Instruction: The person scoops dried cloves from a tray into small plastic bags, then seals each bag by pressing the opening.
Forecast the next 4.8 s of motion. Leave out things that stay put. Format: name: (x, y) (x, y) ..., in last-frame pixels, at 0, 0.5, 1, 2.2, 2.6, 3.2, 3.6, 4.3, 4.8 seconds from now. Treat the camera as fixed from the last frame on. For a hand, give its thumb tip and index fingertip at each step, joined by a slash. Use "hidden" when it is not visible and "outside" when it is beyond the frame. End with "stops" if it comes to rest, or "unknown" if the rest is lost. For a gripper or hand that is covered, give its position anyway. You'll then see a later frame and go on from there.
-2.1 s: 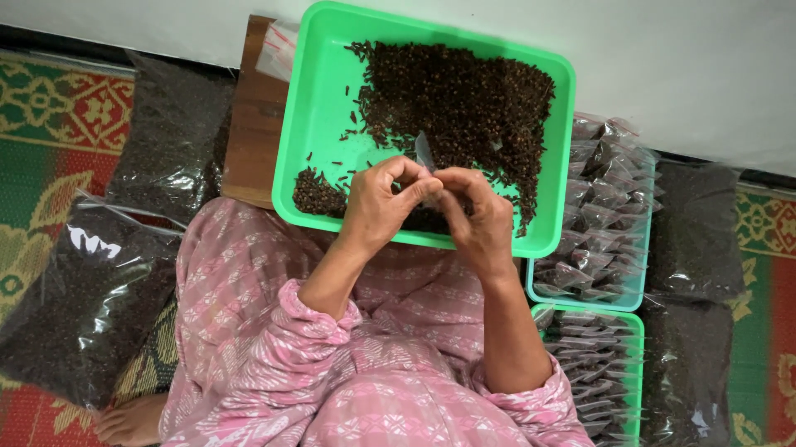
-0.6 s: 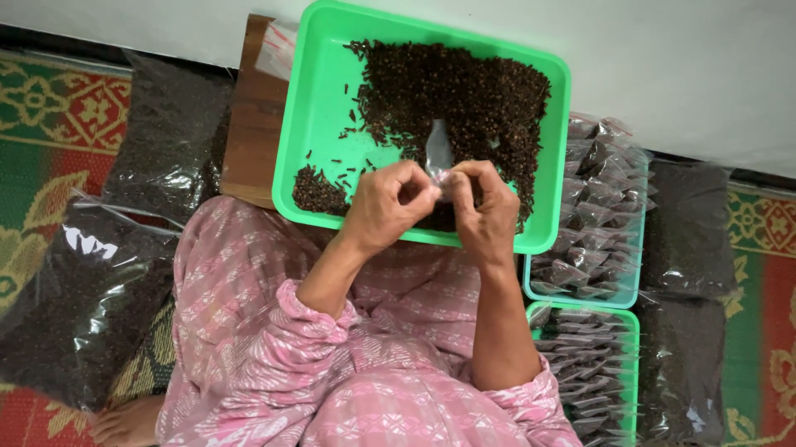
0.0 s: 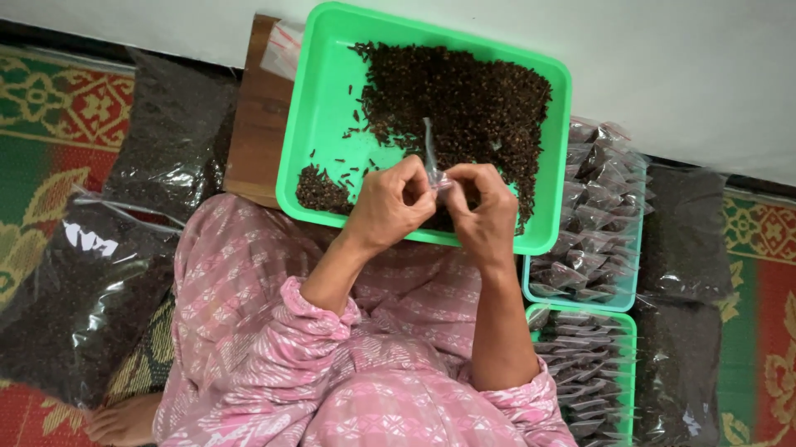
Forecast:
small clear plastic zip bag: (432, 159) (448, 176) (437, 183) (453, 178) (433, 195) (446, 200) (434, 199) (424, 199) (406, 166)
left hand: (435, 191)/(420, 196) (417, 152)/(419, 133) (426, 166)/(420, 161) (433, 172)/(424, 183) (421, 161)/(424, 163) (458, 231)/(459, 140) (448, 206)/(434, 169) (439, 207)/(440, 158) (432, 167)/(416, 158)
right hand: (450, 182)/(449, 174) (457, 190)/(455, 182) (453, 182)/(452, 186) (467, 174)/(469, 171) (453, 180)/(445, 180) (456, 179)/(450, 181) (466, 176)/(468, 163) (447, 220)/(406, 198) (477, 149)/(449, 121)

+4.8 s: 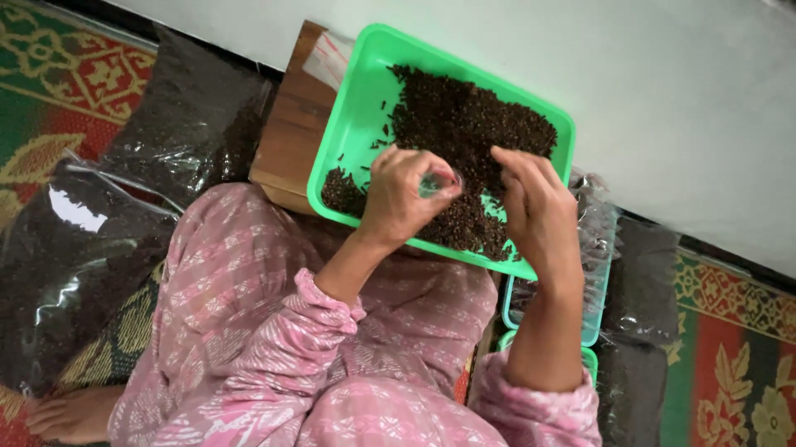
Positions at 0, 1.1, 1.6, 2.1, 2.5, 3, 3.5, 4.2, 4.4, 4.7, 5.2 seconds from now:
small clear plastic zip bag: (438, 184) (362, 171) (352, 169) (346, 166) (448, 186) (445, 195) (450, 203) (446, 200) stops
left hand: (462, 188)/(449, 177) (387, 150)/(373, 154) (376, 144)/(365, 151) (375, 134)/(359, 143) (468, 184)/(458, 182) (458, 205)/(449, 180) (461, 209)/(448, 185) (455, 210)/(449, 185) (454, 204)/(447, 181) (451, 207)/(446, 168) (450, 208)/(447, 171)
right hand: (512, 178)/(493, 150) (384, 103)/(385, 78) (418, 103)/(409, 85) (363, 214)/(356, 201) (482, 231)/(481, 192) (446, 235)/(449, 197) (481, 219)/(478, 201) (492, 219)/(489, 184) (506, 250)/(510, 205) (470, 248)/(484, 200) (479, 217)/(470, 197)

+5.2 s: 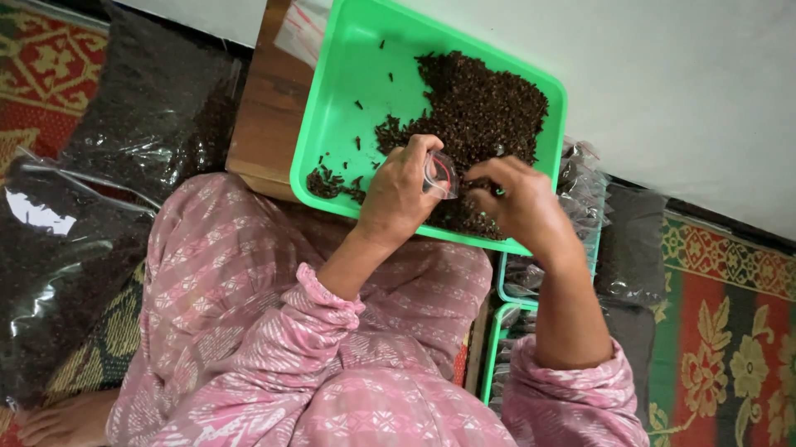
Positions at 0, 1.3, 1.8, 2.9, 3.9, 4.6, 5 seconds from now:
left hand: (443, 188)/(438, 149) (443, 186)/(444, 145) (447, 180)/(441, 133) (459, 184)/(441, 161) (454, 181)/(438, 162) (444, 181)/(432, 164) (444, 181)/(432, 167)
right hand: (473, 196)/(463, 175) (471, 187)/(466, 171) (442, 173)/(440, 137) (458, 196)/(461, 152) (477, 173)/(472, 150) (477, 227)/(484, 182) (451, 203)/(450, 192)

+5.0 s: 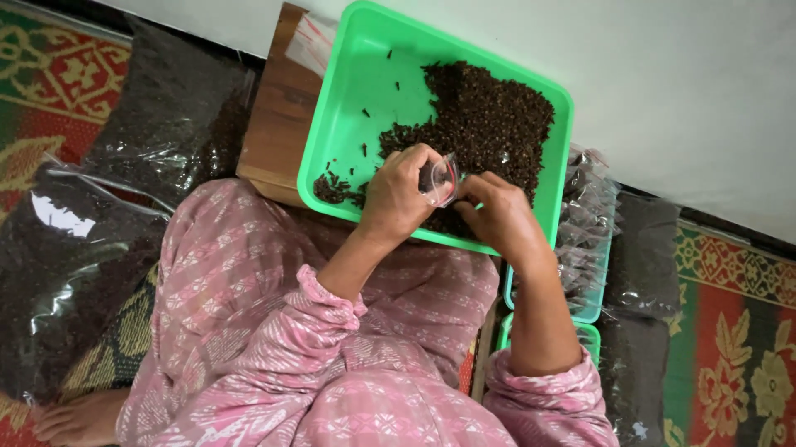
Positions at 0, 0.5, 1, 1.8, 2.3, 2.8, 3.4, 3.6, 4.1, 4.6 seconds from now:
right hand: (456, 208)/(455, 197) (451, 176)/(449, 154) (445, 215)/(444, 190) (478, 188)/(481, 158) (445, 225)/(453, 181) (478, 185)/(476, 171) (453, 200)/(453, 161) (438, 216)/(440, 192) (464, 181)/(468, 166) (457, 191)/(453, 181)

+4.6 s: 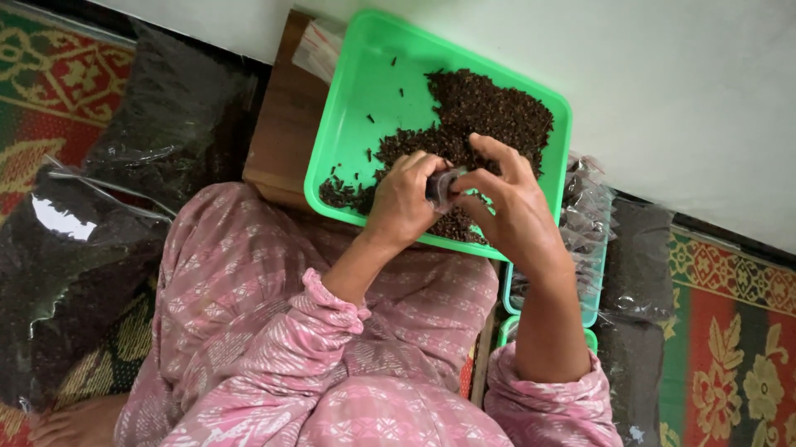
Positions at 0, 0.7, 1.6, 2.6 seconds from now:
small clear plastic zip bag: (444, 187) (452, 190) (467, 189) (623, 205)
left hand: (453, 194)/(444, 176) (467, 203)/(474, 170) (481, 211)/(476, 186) (472, 214)/(483, 194)
right hand: (462, 196)/(459, 186) (467, 199)/(470, 185) (490, 183)/(496, 184) (647, 206)/(646, 204)

